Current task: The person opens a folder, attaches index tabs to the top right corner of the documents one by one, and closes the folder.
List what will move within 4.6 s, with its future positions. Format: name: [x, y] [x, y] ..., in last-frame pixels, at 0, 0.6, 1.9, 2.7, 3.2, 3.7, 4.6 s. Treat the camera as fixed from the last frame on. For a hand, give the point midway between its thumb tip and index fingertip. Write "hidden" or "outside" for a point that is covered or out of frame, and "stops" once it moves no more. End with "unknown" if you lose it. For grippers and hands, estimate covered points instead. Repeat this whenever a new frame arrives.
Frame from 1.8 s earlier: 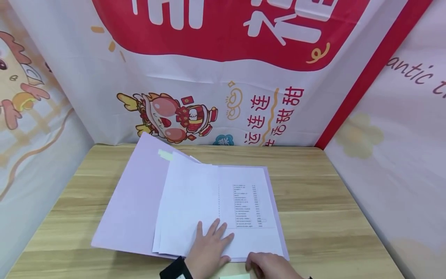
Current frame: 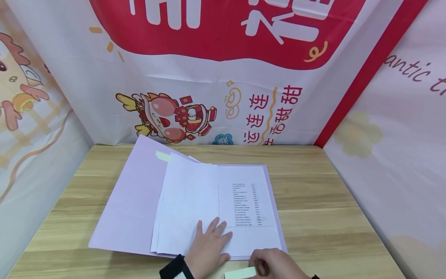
pale green index tab pad: [240, 273] [247, 255] [247, 238] stops
left hand: [228, 246] [228, 244] [235, 234] [235, 234] [235, 235] [235, 233] [237, 231]
right hand: [245, 274] [255, 258] [254, 241] [254, 238] [255, 237] [254, 238] [251, 233]

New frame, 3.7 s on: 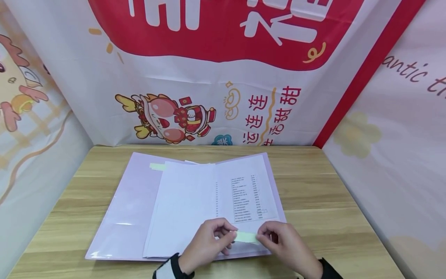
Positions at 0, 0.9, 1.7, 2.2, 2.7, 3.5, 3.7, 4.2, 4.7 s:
pale green index tab pad: [245, 237] [244, 238] [242, 238] [243, 239] [237, 235] [230, 233] [229, 231] [232, 237] [234, 239]
left hand: [234, 233] [236, 231] [243, 240] [242, 238] [238, 237] [235, 236] [234, 235] [236, 240] [236, 242]

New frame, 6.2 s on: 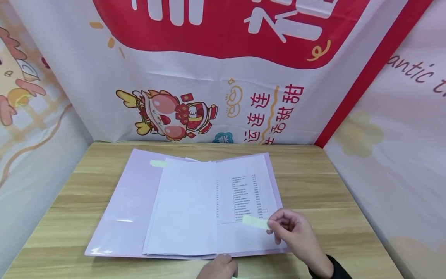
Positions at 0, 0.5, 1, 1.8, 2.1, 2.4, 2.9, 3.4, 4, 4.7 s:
pale green index tab: [256, 222] [258, 222] [265, 210] [275, 164] [274, 162] [271, 165] [267, 169] [266, 172] stops
right hand: [265, 224] [266, 222] [273, 210] [281, 164] [280, 162] [277, 164] [272, 168] [271, 170] stops

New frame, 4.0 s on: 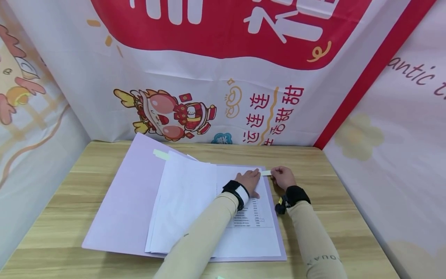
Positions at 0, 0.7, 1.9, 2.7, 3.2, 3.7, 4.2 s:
right hand: [269, 172] [269, 173] [263, 174] stops

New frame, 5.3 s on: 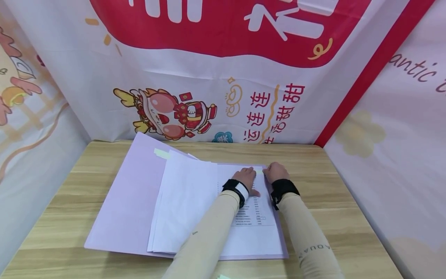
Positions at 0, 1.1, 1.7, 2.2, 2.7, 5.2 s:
pale green index tab: [261, 173] [270, 168] [282, 160] stops
left hand: [254, 184] [254, 176] [229, 165] [190, 181] [148, 211] [135, 237]
right hand: [263, 173] [269, 164] [270, 169] [253, 191] [201, 238] [149, 259]

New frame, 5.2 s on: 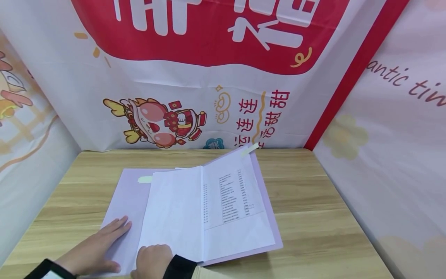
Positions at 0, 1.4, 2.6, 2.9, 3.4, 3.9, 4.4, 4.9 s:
stack of printed documents: [204, 212] [219, 202] [233, 210] [233, 211] stops
left hand: [125, 246] [126, 246] [125, 245] [125, 245] [128, 245] [128, 242] [128, 239] [86, 193]
right hand: [139, 267] [214, 229] [267, 247] [268, 248] [268, 250] [271, 240] [253, 219] [218, 199]

